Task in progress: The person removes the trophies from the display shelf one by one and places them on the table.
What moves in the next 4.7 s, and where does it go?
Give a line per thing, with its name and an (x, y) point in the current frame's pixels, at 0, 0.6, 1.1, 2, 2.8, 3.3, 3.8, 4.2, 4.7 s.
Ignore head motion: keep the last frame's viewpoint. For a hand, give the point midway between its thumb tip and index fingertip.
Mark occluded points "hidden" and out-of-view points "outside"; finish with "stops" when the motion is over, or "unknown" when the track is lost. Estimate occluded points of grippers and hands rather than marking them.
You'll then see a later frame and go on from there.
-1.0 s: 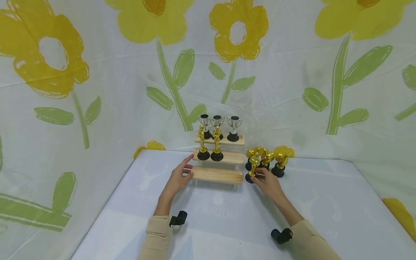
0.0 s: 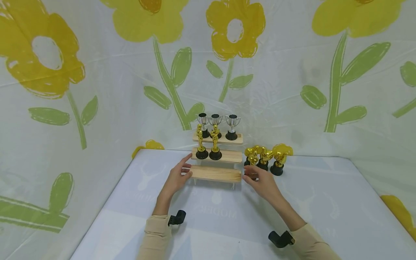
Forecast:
gold statuette trophy with black base: (215, 144) (215, 144) (215, 144) (215, 144) (216, 143) (217, 144) (220, 147) (224, 149) (230, 153)
right hand: (242, 173) (238, 169) (233, 162) (215, 146) (213, 146) (215, 147) (218, 150) (222, 152) (227, 158)

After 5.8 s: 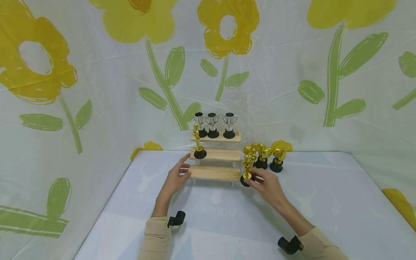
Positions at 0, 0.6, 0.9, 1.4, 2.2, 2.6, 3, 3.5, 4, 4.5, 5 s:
gold statuette trophy with black base: (247, 171) (258, 174) (262, 173) (267, 168) (265, 166) stops
right hand: (245, 177) (256, 179) (261, 178) (266, 173) (263, 172) (262, 173) (262, 173) (263, 173) (264, 178) (258, 181) (249, 178)

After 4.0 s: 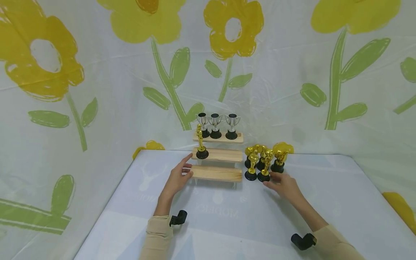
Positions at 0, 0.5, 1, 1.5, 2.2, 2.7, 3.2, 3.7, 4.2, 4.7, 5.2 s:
right hand: (266, 179) (260, 182) (251, 179) (240, 173) (230, 167) (223, 164) (218, 160) (212, 156) (206, 153) (201, 149) (197, 149)

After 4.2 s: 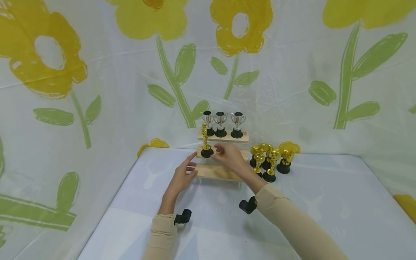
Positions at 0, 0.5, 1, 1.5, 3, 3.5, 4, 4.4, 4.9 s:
gold statuette trophy with black base: (205, 141) (205, 140) (205, 140) (205, 140) (213, 149) (220, 154) (226, 159) (233, 165) (247, 172)
right hand: (211, 152) (206, 148) (202, 147) (202, 148) (210, 159) (217, 164) (224, 170) (230, 176) (244, 182)

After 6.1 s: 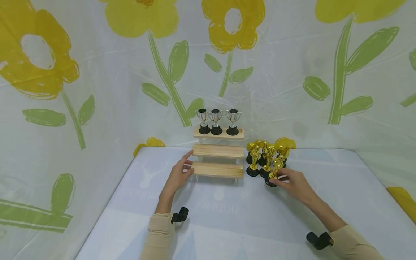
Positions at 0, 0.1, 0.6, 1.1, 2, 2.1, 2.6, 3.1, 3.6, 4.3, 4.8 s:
gold statuette trophy with black base: (274, 172) (276, 171) (283, 165) (281, 164) (282, 164) (282, 164) (280, 164) (277, 165) stops
right hand: (272, 181) (274, 180) (280, 173) (279, 172) (278, 172) (278, 172) (277, 172) (280, 174) (275, 187) (256, 189) (248, 187)

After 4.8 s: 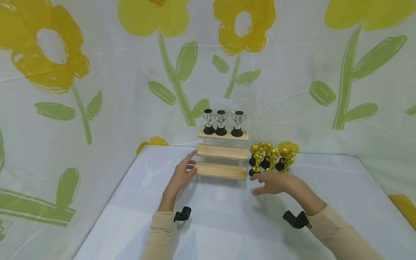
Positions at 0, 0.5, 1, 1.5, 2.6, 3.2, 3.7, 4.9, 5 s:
small silver cup trophy: (238, 123) (238, 123) (238, 123) (238, 123) (238, 123) (238, 123) (238, 123) (240, 132) (241, 133)
right hand: (251, 189) (242, 175) (241, 157) (240, 140) (236, 128) (235, 129) (235, 129) (238, 139) (239, 140)

